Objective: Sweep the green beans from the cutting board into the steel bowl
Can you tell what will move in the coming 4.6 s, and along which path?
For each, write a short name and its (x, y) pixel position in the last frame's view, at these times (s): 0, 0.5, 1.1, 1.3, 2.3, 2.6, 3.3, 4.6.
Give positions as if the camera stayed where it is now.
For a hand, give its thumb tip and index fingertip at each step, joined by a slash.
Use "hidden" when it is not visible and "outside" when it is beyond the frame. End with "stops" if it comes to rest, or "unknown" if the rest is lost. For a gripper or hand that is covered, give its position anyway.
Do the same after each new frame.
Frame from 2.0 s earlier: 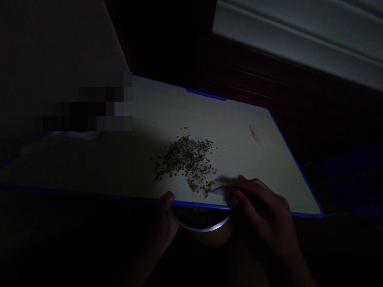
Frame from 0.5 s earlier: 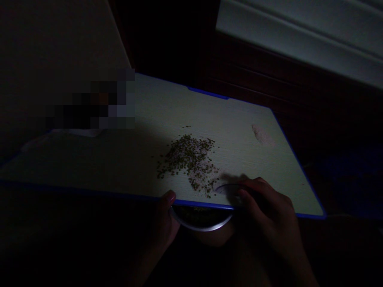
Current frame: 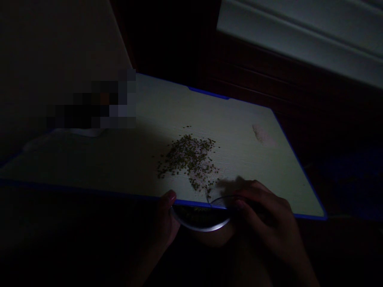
small metal spoon: (226, 197) (227, 193) (224, 198) (229, 187) (226, 196) (225, 198) (225, 193) (225, 194)
left hand: (172, 189)/(162, 173) (173, 188)/(168, 173) (175, 189)/(168, 173) (177, 189)/(173, 174) (175, 189)/(170, 172) (174, 188)/(173, 178) (174, 190)/(167, 173) (176, 188)/(169, 172)
right hand: (239, 204)/(232, 199) (238, 201)/(231, 196) (237, 206)/(230, 198) (242, 197)/(237, 192) (239, 202)/(232, 197) (239, 204)/(234, 198) (239, 201)/(231, 195) (238, 201)/(231, 195)

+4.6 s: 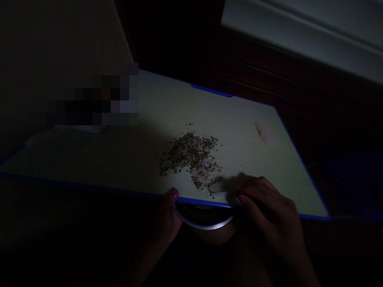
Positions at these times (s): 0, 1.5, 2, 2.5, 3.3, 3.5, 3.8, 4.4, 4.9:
left hand: (178, 185)/(171, 170) (178, 186)/(174, 175) (177, 186)/(174, 170) (176, 187)/(164, 169) (177, 187)/(172, 171) (179, 187)/(174, 177) (179, 186)/(174, 177) (178, 186)/(175, 173) (178, 186)/(172, 171)

